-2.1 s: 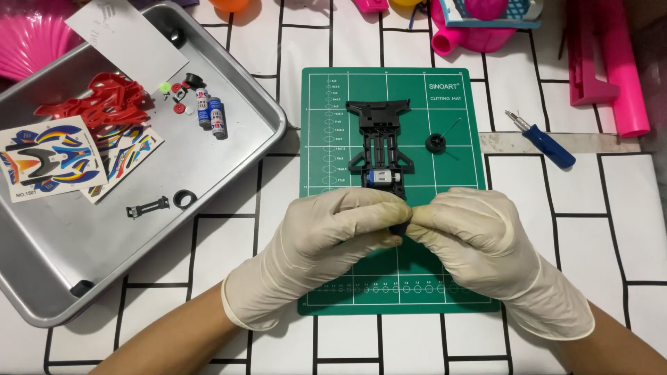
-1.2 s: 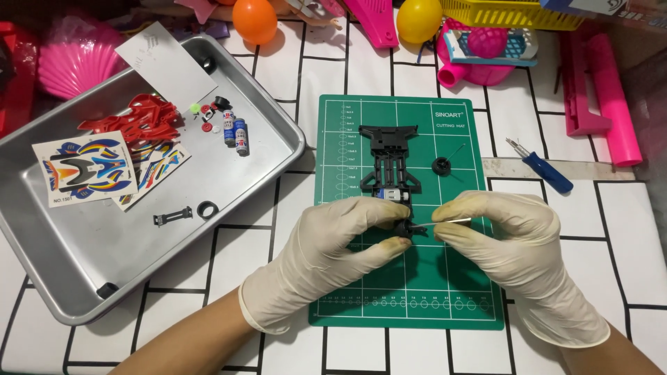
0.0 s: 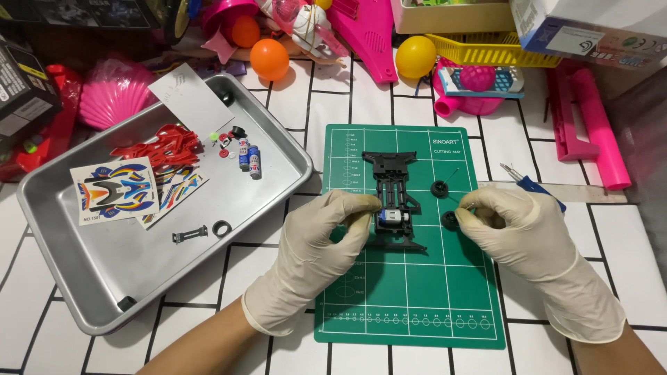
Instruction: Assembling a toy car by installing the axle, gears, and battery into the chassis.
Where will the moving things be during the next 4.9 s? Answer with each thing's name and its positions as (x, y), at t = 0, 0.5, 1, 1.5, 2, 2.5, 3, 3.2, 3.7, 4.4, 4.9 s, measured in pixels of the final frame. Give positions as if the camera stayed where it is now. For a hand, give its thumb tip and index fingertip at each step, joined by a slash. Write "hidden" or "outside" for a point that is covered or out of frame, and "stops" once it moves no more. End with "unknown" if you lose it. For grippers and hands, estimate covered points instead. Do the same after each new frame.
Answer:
black toy car chassis with motor: (392, 200) (392, 200) (392, 200) (392, 200) (392, 200) (392, 194) (394, 187) (395, 184) (394, 185) (391, 198) (391, 198)
small light green gear: (214, 136) (214, 136) (214, 136) (214, 136) (214, 136) (214, 136) (214, 136) (214, 136) (214, 136) (214, 136) (404, 223)
left hand: (365, 213)/(379, 208) (193, 138)/(219, 111) (207, 134)/(206, 138) (206, 135)/(199, 137) (351, 168)/(355, 158) (397, 218)/(408, 207) (408, 211)/(417, 218) (413, 212)/(412, 220) (401, 220)/(396, 226) (391, 214)/(377, 163) (396, 217)/(380, 179)
right hand: (459, 212)/(463, 213) (450, 218)/(457, 219) (449, 220)/(458, 219) (446, 222)/(453, 216) (445, 225)/(446, 213) (444, 224)/(447, 218) (446, 223)/(443, 218) (449, 223)/(445, 219) (449, 222)/(445, 218) (447, 226)/(443, 215) (446, 212)/(444, 217)

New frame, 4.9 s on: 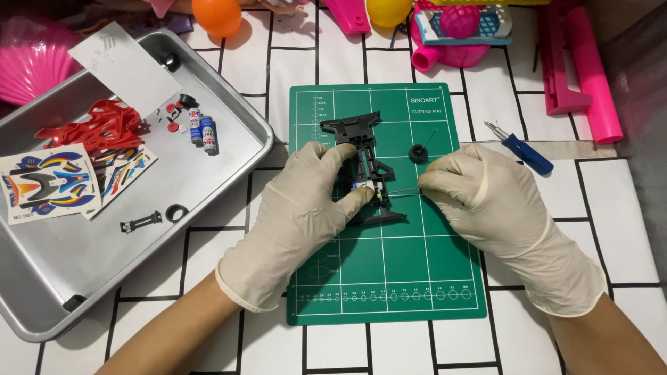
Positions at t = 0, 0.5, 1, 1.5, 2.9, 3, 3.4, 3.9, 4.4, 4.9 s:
black toy car chassis with motor: (366, 168) (366, 167) (368, 167) (366, 161) (354, 155) (354, 155) (356, 157) (363, 159) (364, 161) (368, 164)
black wheel with metal axle: (416, 191) (408, 194) (407, 196) (398, 196) (396, 198) (396, 198) (396, 201) (389, 204) (386, 205) (384, 209)
left hand: (369, 189)/(351, 147) (379, 193)/(354, 155) (379, 193)/(356, 154) (372, 194)/(349, 141) (368, 195)/(360, 148) (369, 196)/(361, 150) (369, 198)/(361, 148) (372, 203)/(358, 143) stops
right hand: (424, 180)/(421, 186) (418, 183)/(417, 192) (419, 187)/(414, 193) (409, 193)/(406, 194) (409, 196)/(402, 196) (407, 196)/(400, 196) (414, 198)/(400, 198) (396, 205)/(395, 207) (389, 208)/(389, 207) (387, 212)/(385, 205)

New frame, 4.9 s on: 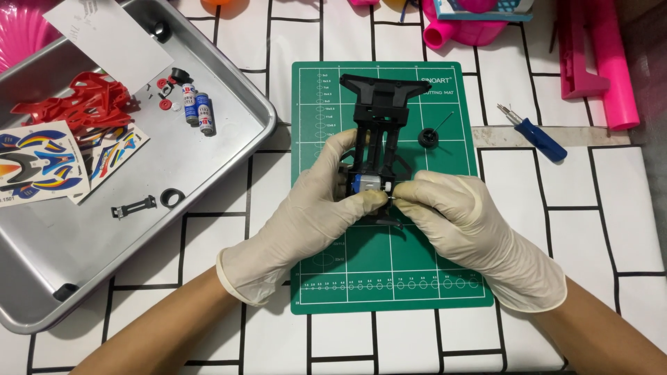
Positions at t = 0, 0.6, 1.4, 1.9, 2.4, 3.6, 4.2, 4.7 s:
left hand: (383, 195)/(369, 137) (387, 196)/(372, 132) (385, 194)/(367, 133) (385, 199)/(371, 140) (385, 199)/(372, 142) (387, 204)/(377, 150) stops
right hand: (397, 201)/(395, 193) (400, 195)/(399, 193) (418, 190)/(426, 207) (418, 191)/(422, 214) (412, 194)/(423, 212) (409, 197)/(429, 223) (406, 195)/(422, 221) (407, 198)/(417, 219)

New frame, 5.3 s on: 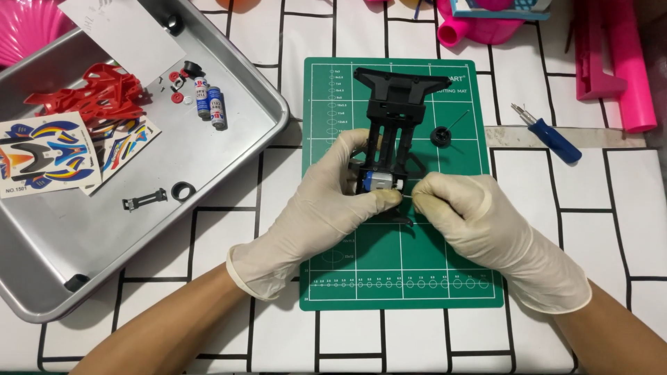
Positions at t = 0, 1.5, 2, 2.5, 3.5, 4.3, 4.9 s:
black toy car chassis with motor: (389, 146) (374, 133) (374, 133) (379, 137) stops
black wheel with metal axle: (409, 197) (436, 181) (430, 180) (421, 185) (416, 185) (424, 182) (424, 181)
left hand: (397, 196)/(386, 145) (392, 180)/(375, 129) (392, 180)/(375, 131) (394, 182)/(378, 135) (396, 184)/(379, 138) (368, 158)/(385, 140) (367, 157)/(382, 137)
right hand: (417, 195)/(425, 216) (429, 198)/(425, 169) (422, 194)/(419, 168) (413, 199)/(410, 174) (409, 203)/(415, 175) (417, 200)/(421, 168) (416, 199)/(421, 170)

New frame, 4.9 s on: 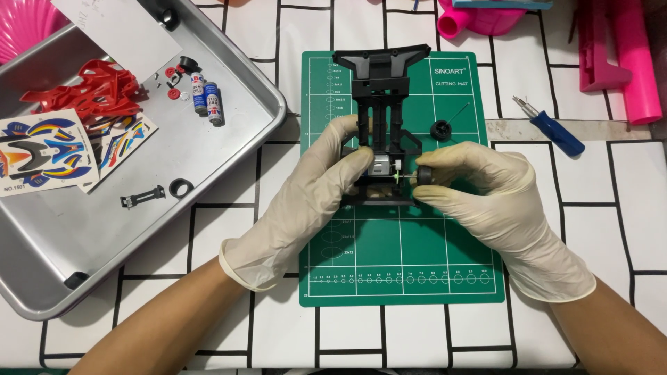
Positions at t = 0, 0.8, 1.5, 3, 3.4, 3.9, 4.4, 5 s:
black toy car chassis with motor: (380, 127) (383, 129) (382, 132) (380, 135) (382, 139) (381, 138) (376, 129) (407, 147)
black wheel with metal axle: (423, 176) (419, 178) (416, 184) (410, 183) (408, 185) (408, 183) (410, 171) hidden
left hand: (366, 151)/(381, 131) (383, 160)/(387, 130) (397, 189)/(381, 135) (398, 186)/(381, 142) (401, 186)/(383, 145) (400, 190)/(381, 145) (399, 180)/(383, 125) (404, 188)/(409, 142)
right hand: (416, 194)/(421, 164) (412, 197)/(417, 167) (409, 205)/(414, 172) (410, 198)/(411, 172) (408, 195)/(410, 181) (407, 190)/(407, 181) (420, 171)/(407, 157) (429, 174)/(405, 136)

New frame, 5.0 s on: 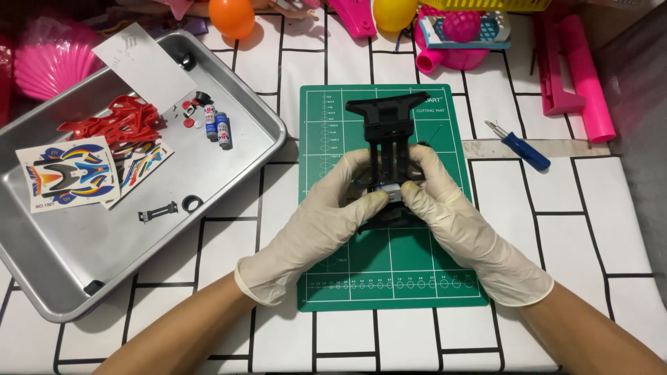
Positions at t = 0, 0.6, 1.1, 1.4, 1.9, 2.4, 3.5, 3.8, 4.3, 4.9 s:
black toy car chassis with motor: (389, 161) (398, 159) (405, 155) (404, 155) (407, 152) (413, 151) stops
black toy wheel: (202, 98) (202, 98) hidden hidden hidden (351, 188) (370, 196) (371, 196) stops
left hand: (386, 195)/(390, 158) (379, 188)/(375, 155) (230, 96)/(218, 94) (237, 103)/(216, 117) (271, 113)/(248, 100) (356, 204)/(362, 180) (368, 208)/(369, 184) (370, 210)/(369, 186) (377, 209)/(374, 188) (378, 210)/(374, 184)
right hand: (407, 184)/(389, 153) (390, 201)/(396, 148) (396, 184)/(404, 155) (398, 186)/(406, 158) (396, 182)/(405, 156) (396, 182)/(408, 145) (393, 194)/(410, 147) (395, 196)/(408, 149) (399, 192)/(410, 156) (402, 190)/(414, 154)

